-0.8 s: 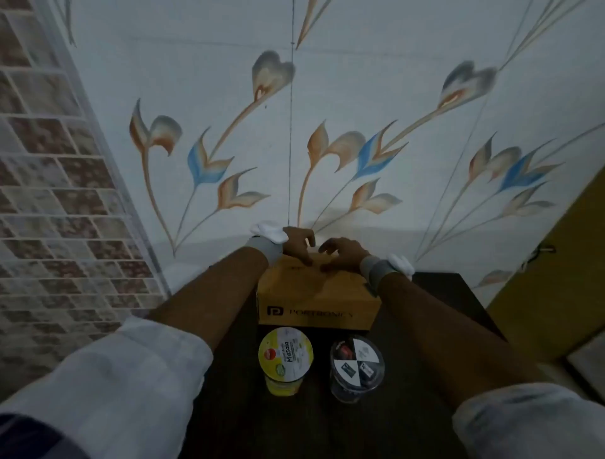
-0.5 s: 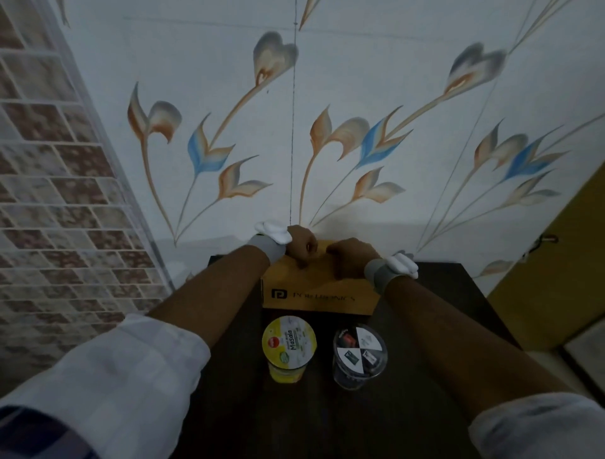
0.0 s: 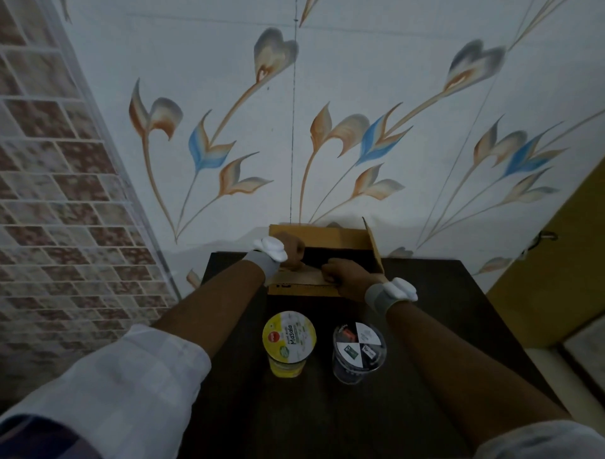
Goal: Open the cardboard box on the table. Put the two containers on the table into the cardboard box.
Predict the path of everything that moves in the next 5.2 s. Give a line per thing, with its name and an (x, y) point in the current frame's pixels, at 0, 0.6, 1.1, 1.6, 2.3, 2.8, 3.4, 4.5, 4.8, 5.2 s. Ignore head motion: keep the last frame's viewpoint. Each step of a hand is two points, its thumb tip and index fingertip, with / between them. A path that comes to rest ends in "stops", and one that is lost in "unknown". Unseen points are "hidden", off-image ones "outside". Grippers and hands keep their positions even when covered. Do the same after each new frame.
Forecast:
brown cardboard box: (323, 267) (324, 275) (318, 273) (313, 267) (315, 270) (316, 282) (317, 281) (317, 271) stops
dark cup with black-and-white lid: (357, 352) (357, 352) (357, 352) (357, 352) (357, 352) (357, 352) (357, 352) (352, 362) (358, 302) (345, 255)
left hand: (303, 265)/(296, 258) (307, 278)/(300, 265) (295, 268)/(296, 236) (257, 235)/(268, 224) (276, 244)/(277, 220) (270, 249)/(272, 245) (274, 246)/(274, 246) (322, 348)/(309, 319) (313, 369)/(303, 315) (308, 353)/(308, 310)
right hand: (343, 285)/(335, 281) (341, 294)/(328, 279) (326, 290)/(323, 284) (342, 290)/(353, 285) (351, 301)/(360, 296) (346, 294)/(350, 276) (350, 305)/(360, 295) (353, 377)/(339, 318) (358, 297)/(364, 265) (336, 261)/(355, 228)

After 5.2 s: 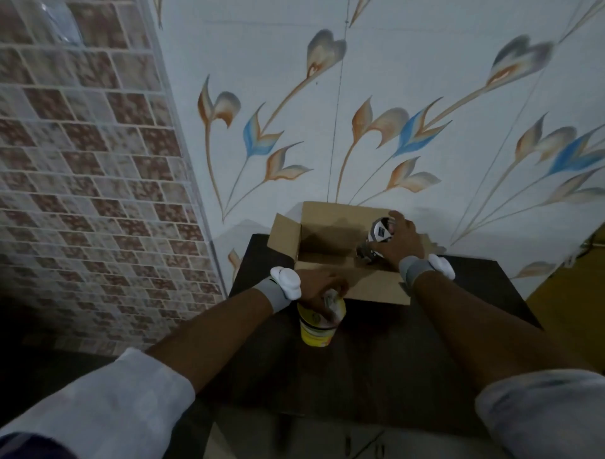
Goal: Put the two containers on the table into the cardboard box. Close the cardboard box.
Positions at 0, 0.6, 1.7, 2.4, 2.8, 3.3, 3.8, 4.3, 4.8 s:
yellow masala cup: (320, 320) (320, 316) (325, 224) (337, 250) (339, 251) (339, 251) (339, 251) (339, 251) hidden
dark cup with black-and-white lid: (376, 240) (361, 253) (373, 250) (373, 250) (373, 250) (373, 250) (373, 250) (373, 250) hidden
left hand: (337, 320)/(339, 286) (303, 250)/(301, 239) (304, 242)/(303, 231) (295, 233)/(284, 219) (317, 225)/(312, 229) (307, 229)/(297, 211) (298, 227)/(309, 227) (291, 230)/(310, 230) (317, 215)/(315, 228)
right hand: (368, 244)/(388, 215) (336, 259)/(344, 234) (329, 233)/(332, 203) (334, 245)/(342, 223) (409, 243)/(420, 227) (401, 232)/(394, 237) (412, 265)/(392, 249) (417, 281)/(399, 254) (399, 259)/(405, 239)

